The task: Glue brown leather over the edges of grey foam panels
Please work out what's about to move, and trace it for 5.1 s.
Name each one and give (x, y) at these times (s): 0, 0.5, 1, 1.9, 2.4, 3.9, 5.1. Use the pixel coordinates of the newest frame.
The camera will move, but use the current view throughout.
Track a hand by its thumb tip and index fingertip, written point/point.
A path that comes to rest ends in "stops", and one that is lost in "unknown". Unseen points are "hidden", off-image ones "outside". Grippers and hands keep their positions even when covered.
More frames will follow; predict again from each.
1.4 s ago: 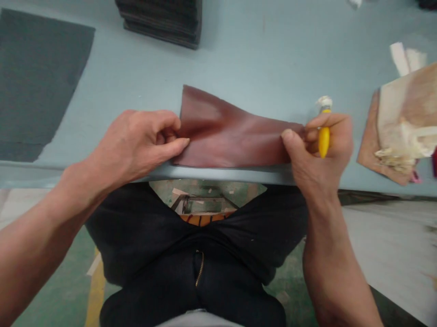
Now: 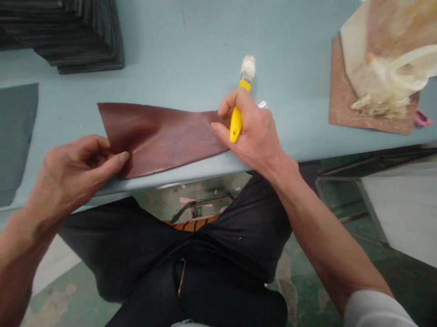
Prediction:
brown leather piece: (164, 139) (164, 139) (172, 140) (172, 141) (174, 139) stops
yellow-handled glue brush: (242, 97) (243, 97) (249, 91) (226, 108) (226, 98) (221, 105) (224, 107)
left hand: (123, 158)/(113, 163) (125, 157)/(114, 162) (125, 159)/(115, 166) (124, 160)/(120, 165) (126, 157)/(127, 152) (196, 191)/(181, 153) (166, 148)/(137, 120)
right hand: (209, 128)/(223, 116) (215, 126)/(218, 116) (217, 131)/(222, 120) (187, 154)/(201, 136) (187, 146)/(201, 125) (184, 144)/(199, 132) (191, 140)/(201, 134)

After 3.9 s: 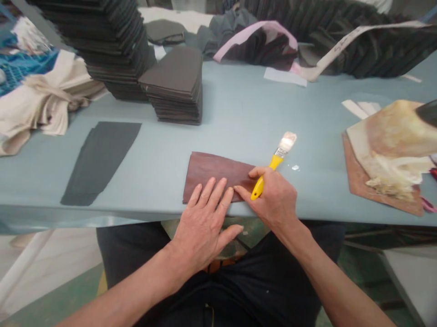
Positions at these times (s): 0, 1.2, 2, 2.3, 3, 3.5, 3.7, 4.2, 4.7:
yellow-handled glue brush: (274, 163) (276, 165) (232, 164) (233, 162) (269, 172) (265, 173) (266, 174) (269, 173) (250, 170)
left hand: (241, 226)/(232, 190) (218, 183)/(201, 157) (213, 179)/(202, 159) (212, 179)/(202, 158) (246, 187)/(237, 164) (218, 176)/(204, 152) (209, 175)/(198, 152) (236, 184)/(227, 158) (208, 174)/(201, 152)
right hand: (236, 183)/(250, 176) (242, 181)/(251, 178) (224, 181)/(214, 175) (224, 181)/(213, 175) (250, 182)/(246, 176) (247, 186)/(240, 183) (248, 186)/(240, 182) (250, 185)/(244, 180) (224, 183)/(225, 174)

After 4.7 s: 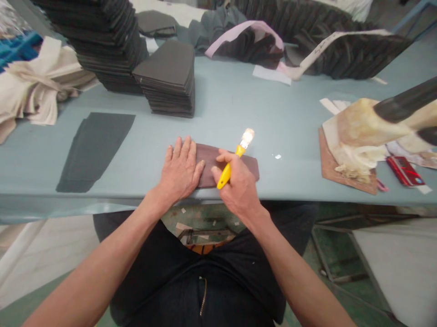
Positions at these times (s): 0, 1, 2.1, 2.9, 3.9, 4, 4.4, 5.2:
yellow-handled glue brush: (236, 156) (257, 154) (256, 156) (259, 157) (272, 160) (276, 160) (277, 162) (287, 172)
left hand: (200, 163)/(193, 143) (200, 162)/(193, 143) (210, 161)/(201, 140) (219, 168)/(207, 147) (203, 167)/(194, 145) (203, 167)/(198, 147) (209, 170)/(204, 151) (231, 177)/(232, 157)
right hand: (214, 168)/(215, 160) (233, 169)/(243, 154) (246, 169)/(240, 161) (249, 172)/(240, 163) (257, 169)/(255, 161) (261, 169)/(260, 162) (263, 170)/(261, 163) (266, 179)/(268, 174)

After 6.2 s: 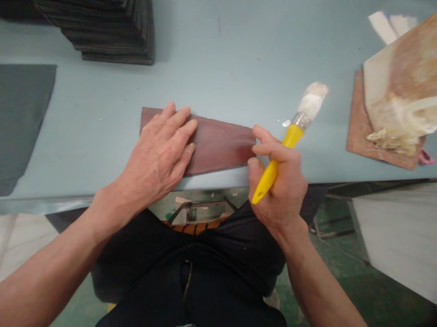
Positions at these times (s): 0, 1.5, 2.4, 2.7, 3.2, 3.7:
brown leather piece: (199, 144) (199, 144) (197, 150) (192, 149) (182, 149) (188, 145)
yellow-handled glue brush: (290, 141) (266, 130) (232, 141) stops
left hand: (192, 146)/(198, 125) (176, 148)/(183, 128) (128, 114)/(152, 116) (120, 113)/(150, 114) (125, 136)/(148, 138) (157, 152)/(165, 160)
right hand: (252, 163)/(251, 151) (233, 150)/(236, 134) (191, 175)/(207, 151) stops

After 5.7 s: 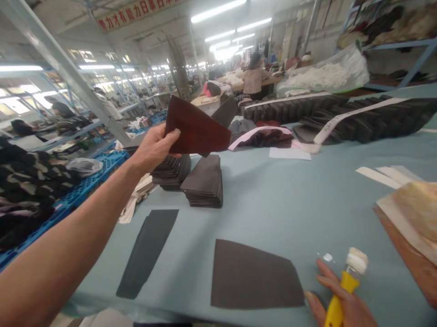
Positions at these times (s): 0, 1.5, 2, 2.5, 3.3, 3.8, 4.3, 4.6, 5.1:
brown leather piece: (197, 128) (188, 190) (197, 144) hidden hidden hidden hidden hidden hidden
yellow-handled glue brush: (347, 287) (372, 280) (377, 282) (372, 280) (363, 275) (357, 278) (320, 268) (322, 268) (356, 287)
grey foam panel: hidden hidden (201, 136) (208, 170) (208, 173) stops
grey foam panel: (254, 276) (291, 269) (295, 268) (293, 268) (289, 268) (276, 269) (260, 273) (257, 277) (254, 275)
left hand: (184, 131)/(184, 135) (164, 203)/(173, 195) (185, 149)/(188, 145) (192, 182)/(200, 174) (200, 204)/(202, 187) (201, 272)/(202, 254) (228, 306)/(219, 271) (231, 310)/(225, 277) (228, 304)/(223, 276)
right hand: (306, 291)/(315, 278) (328, 267)/(346, 263) (329, 274)/(344, 271) unknown

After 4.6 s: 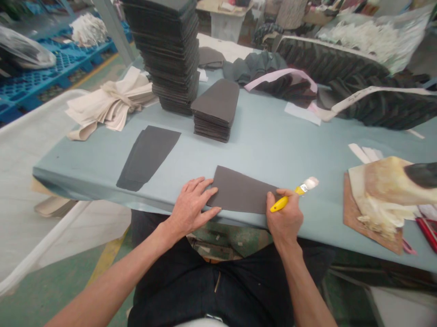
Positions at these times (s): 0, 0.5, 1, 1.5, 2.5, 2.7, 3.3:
yellow-handled glue brush: (295, 193) (317, 203) (292, 189) (300, 195) (266, 162) (268, 156) (254, 149)
right hand: (270, 192)/(276, 192) (286, 201)/(292, 199) (269, 192)/(273, 187) (312, 191)/(289, 182) (279, 151)/(258, 160) (275, 145)/(261, 155) (251, 141)/(244, 153)

